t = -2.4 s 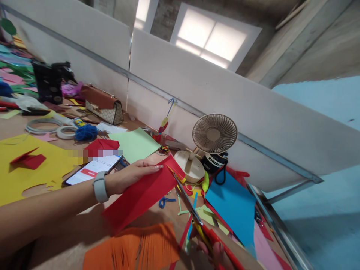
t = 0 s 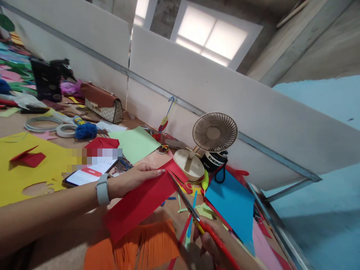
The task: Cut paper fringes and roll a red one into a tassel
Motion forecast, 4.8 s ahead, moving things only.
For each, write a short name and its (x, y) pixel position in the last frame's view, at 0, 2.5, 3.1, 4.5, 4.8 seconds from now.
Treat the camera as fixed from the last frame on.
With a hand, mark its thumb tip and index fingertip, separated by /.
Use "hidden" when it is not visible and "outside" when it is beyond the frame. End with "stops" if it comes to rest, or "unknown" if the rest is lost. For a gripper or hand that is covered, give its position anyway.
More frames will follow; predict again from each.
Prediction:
left hand: (165, 172)/(168, 180) (164, 170)/(166, 178) (164, 170)/(166, 177) (163, 174)/(164, 182) (164, 179)/(162, 186)
right hand: (202, 231)/(195, 244) (204, 236)/(186, 215) (201, 232)/(185, 223) (197, 232)/(196, 242) (198, 231)/(196, 237)

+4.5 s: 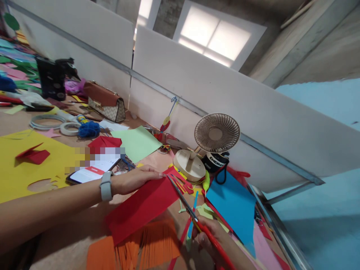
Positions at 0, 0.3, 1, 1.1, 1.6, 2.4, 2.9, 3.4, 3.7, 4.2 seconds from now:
red paper sheet with fringe cuts: (146, 204) (149, 200) (160, 189) (160, 193) (173, 219) (180, 214) (178, 213) (177, 213) (178, 209) (178, 209)
scissors with red and yellow handles: (199, 222) (200, 220) (204, 213) (204, 214) (211, 223) stops
left hand: (165, 173)/(166, 181) (166, 179)/(164, 186) (165, 165)/(171, 165) (166, 168)/(172, 171) (174, 195)/(183, 197) (172, 207)/(184, 211) (180, 224)/(184, 225) (180, 224)/(179, 236) (178, 216)/(176, 228) (177, 212)/(177, 223)
right hand: (199, 232)/(197, 242) (199, 231)/(197, 238) (202, 219)/(208, 218) (205, 217)/(206, 209) (175, 261)/(163, 247) (187, 217)/(192, 199) (186, 216)/(194, 195) (189, 217)/(193, 194) (190, 214)/(190, 204) (185, 217)/(180, 203)

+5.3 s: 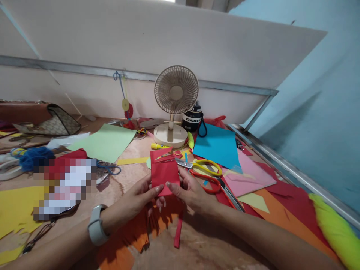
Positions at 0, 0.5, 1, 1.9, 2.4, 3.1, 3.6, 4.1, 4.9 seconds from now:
red paper sheet with fringe cuts: (164, 172) (165, 170) (160, 175) (165, 172) (164, 174) (165, 177) (165, 181) (159, 170) (164, 179)
left hand: (166, 186)/(169, 178) (165, 187)/(167, 180) (160, 175)/(165, 173) (160, 185)/(171, 176) (162, 188)/(171, 182) (165, 188)/(174, 185) (164, 186)/(172, 186) (157, 176)/(161, 183) (165, 195)/(171, 179)
right hand: (169, 183)/(165, 171) (166, 189)/(163, 174) (168, 184)/(168, 164) (172, 175)/(171, 176) (171, 179)/(175, 184) (168, 180)/(165, 177) (169, 180)/(166, 180) (180, 171)/(180, 168) (166, 188)/(168, 167)

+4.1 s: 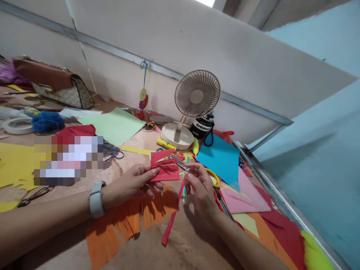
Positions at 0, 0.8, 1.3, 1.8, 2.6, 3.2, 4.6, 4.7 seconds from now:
red paper sheet with fringe cuts: (165, 166) (168, 175) (177, 167) (162, 165) (166, 171) (167, 169) stops
left hand: (162, 170)/(163, 178) (167, 190)/(174, 177) (163, 177)/(167, 168) (161, 166)/(165, 170) (162, 175)/(168, 175) (161, 174)/(169, 169) (161, 175)/(171, 173) (164, 183)/(171, 179)
right hand: (185, 172)/(185, 169) (169, 184)/(173, 165) (175, 176)/(180, 159) (183, 174)/(182, 161) (172, 187)/(168, 178) (173, 189)/(166, 179) (176, 177)/(179, 180) (176, 177)/(179, 181)

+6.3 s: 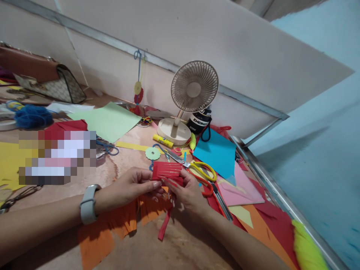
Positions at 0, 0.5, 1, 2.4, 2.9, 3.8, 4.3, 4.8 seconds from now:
red paper sheet with fringe cuts: (167, 173) (166, 168) (163, 173) (160, 152) (155, 149) (156, 148) (156, 148) (153, 148)
left hand: (163, 185)/(167, 186) (159, 177)/(164, 179) (159, 175)/(164, 178) (152, 159)/(158, 155) (146, 150)/(150, 152) (146, 149)/(152, 149) (148, 151)/(152, 151) (144, 150)/(147, 148)
right hand: (166, 180)/(168, 177) (168, 174)/(168, 174) (170, 172)/(172, 177) (209, 187)/(208, 184) (209, 185)/(207, 176) (213, 191)/(211, 179) (206, 184)/(200, 174) (195, 177)/(196, 176)

